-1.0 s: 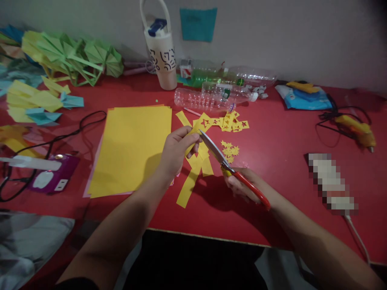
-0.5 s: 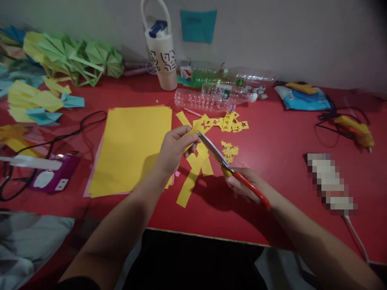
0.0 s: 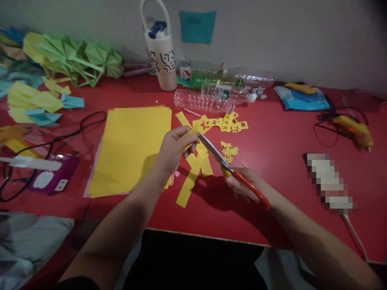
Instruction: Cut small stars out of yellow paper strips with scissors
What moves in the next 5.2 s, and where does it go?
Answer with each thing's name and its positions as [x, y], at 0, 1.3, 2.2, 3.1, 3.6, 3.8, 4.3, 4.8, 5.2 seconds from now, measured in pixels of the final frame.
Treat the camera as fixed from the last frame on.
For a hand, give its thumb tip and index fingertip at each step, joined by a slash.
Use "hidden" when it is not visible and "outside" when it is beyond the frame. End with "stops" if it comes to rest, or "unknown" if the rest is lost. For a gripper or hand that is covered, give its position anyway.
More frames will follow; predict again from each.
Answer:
yellow paper strip with drawn stars: [197, 130] [198, 138] [198, 138] [198, 137] [197, 133] [197, 131] [199, 129] [187, 132] [188, 133]
left hand: [197, 137]/[196, 143] [205, 141]/[191, 152] [203, 141]/[193, 152] [203, 138]/[198, 147] [201, 137]/[198, 144] [198, 135]/[193, 139] [215, 146]/[209, 146] [194, 130]/[194, 136] [197, 134]/[196, 139]
right hand: [221, 178]/[235, 187] [225, 179]/[228, 189] [223, 178]/[233, 189] [225, 176]/[233, 188] [226, 177]/[237, 187] [226, 176]/[236, 186] [229, 172]/[235, 185] [220, 181]/[233, 188] [225, 183]/[233, 188]

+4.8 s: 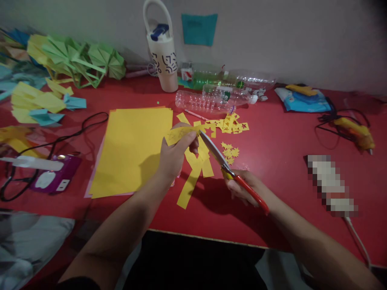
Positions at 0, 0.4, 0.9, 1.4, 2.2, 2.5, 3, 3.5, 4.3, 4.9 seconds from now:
yellow paper strip with drawn stars: [189, 133] [190, 134] [189, 134] [188, 134] [190, 138] [192, 139] [193, 140] [193, 140] [189, 127] [191, 127]
left hand: [195, 131]/[195, 137] [199, 136]/[197, 140] [197, 137]/[196, 142] [196, 138]/[195, 142] [201, 137]/[198, 143] [203, 138]/[200, 146] [203, 136]/[203, 145] [204, 137]/[203, 145] [193, 133]/[192, 137] [195, 138]/[193, 140]

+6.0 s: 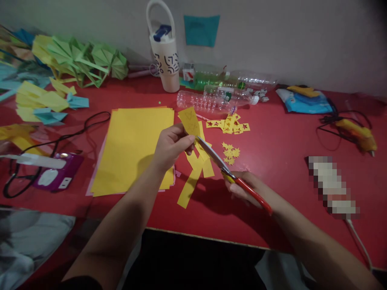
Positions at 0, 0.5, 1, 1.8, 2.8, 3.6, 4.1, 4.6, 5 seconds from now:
left hand: [193, 138]/[194, 139] [193, 139]/[196, 137] [193, 140]/[195, 139] [193, 140]/[189, 142] [191, 137]/[184, 145] [200, 142]/[197, 146] [199, 142]/[197, 147] [199, 142]/[197, 148] [197, 137]/[196, 143]
right hand: [226, 188]/[235, 193] [225, 187]/[236, 193] [226, 190]/[238, 194] [225, 189]/[239, 193] [222, 189]/[237, 192] [226, 186]/[231, 191] [224, 182]/[234, 191] stops

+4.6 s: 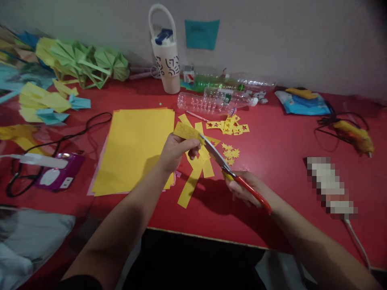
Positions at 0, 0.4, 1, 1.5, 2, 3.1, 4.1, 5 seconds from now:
yellow paper strip with drawn stars: [193, 134] [194, 130] [198, 129] [199, 130] [202, 127] [213, 131] [212, 134] [211, 137]
left hand: [199, 142]/[198, 148] [198, 137]/[196, 144] [194, 135]/[189, 142] [195, 138]/[188, 144] [194, 133]/[191, 136] [199, 138]/[197, 140] [197, 140]/[195, 142] [197, 142]/[194, 143]

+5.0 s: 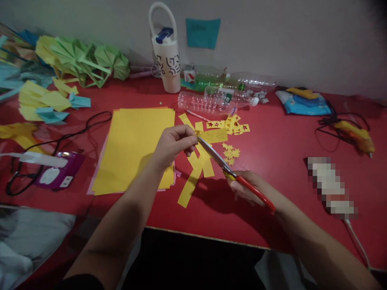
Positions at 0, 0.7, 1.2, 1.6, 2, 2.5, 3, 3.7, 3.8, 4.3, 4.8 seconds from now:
red-handled scissors: [232, 172] [229, 171] [230, 171] [230, 171] [230, 171] [230, 171] [230, 171] [230, 172] [230, 172] [236, 164] [257, 139]
yellow paper strip with drawn stars: [212, 136] [207, 125] [209, 126] [208, 125] [208, 124] [209, 125] [209, 126] [208, 126] [209, 126] [215, 135] [234, 151]
small yellow paper star: hidden hidden hidden hidden hidden hidden hidden hidden hidden [203, 142] [227, 162]
left hand: [197, 141]/[194, 142] [201, 140]/[196, 144] [204, 141]/[196, 146] [202, 140]/[196, 146] [203, 138]/[197, 146] [203, 140]/[197, 148] [203, 141]/[197, 148] [204, 141]/[197, 147] [204, 141]/[198, 148] [204, 140]/[198, 146] [229, 162]/[222, 167]
right hand: [226, 183]/[237, 191] [225, 182]/[233, 190] [225, 183]/[234, 191] [223, 181]/[233, 191] [224, 179]/[233, 191] [225, 181]/[234, 191] [225, 182]/[235, 191] [222, 180]/[233, 192] [221, 180]/[233, 192] [227, 171]/[230, 181] [235, 145]/[248, 167]

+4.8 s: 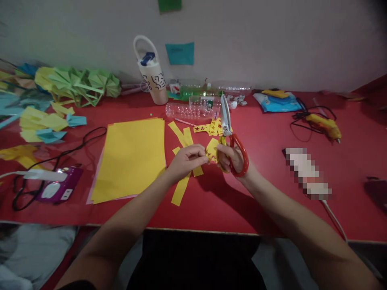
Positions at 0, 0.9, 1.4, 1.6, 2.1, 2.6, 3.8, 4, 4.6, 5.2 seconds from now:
red-handled scissors: [230, 137] [247, 133] [235, 137] [230, 140] [215, 154] [213, 159] stops
yellow paper strip with drawn stars: [212, 149] [231, 142] [214, 156] [211, 159] [190, 139] [185, 139] stops
left hand: [210, 159]/[204, 164] [207, 152]/[206, 153] [216, 154]/[213, 159] [213, 159]/[210, 163] [191, 138]/[186, 144] [188, 135]/[185, 142] [189, 135]/[184, 140] [189, 135]/[185, 140] [188, 135]/[185, 140] [183, 132]/[182, 141]
right hand: [213, 144]/[227, 162] [230, 141]/[242, 157] [218, 147]/[224, 153] [213, 151]/[219, 155] [206, 163]/[218, 167] [208, 168]/[216, 174] stops

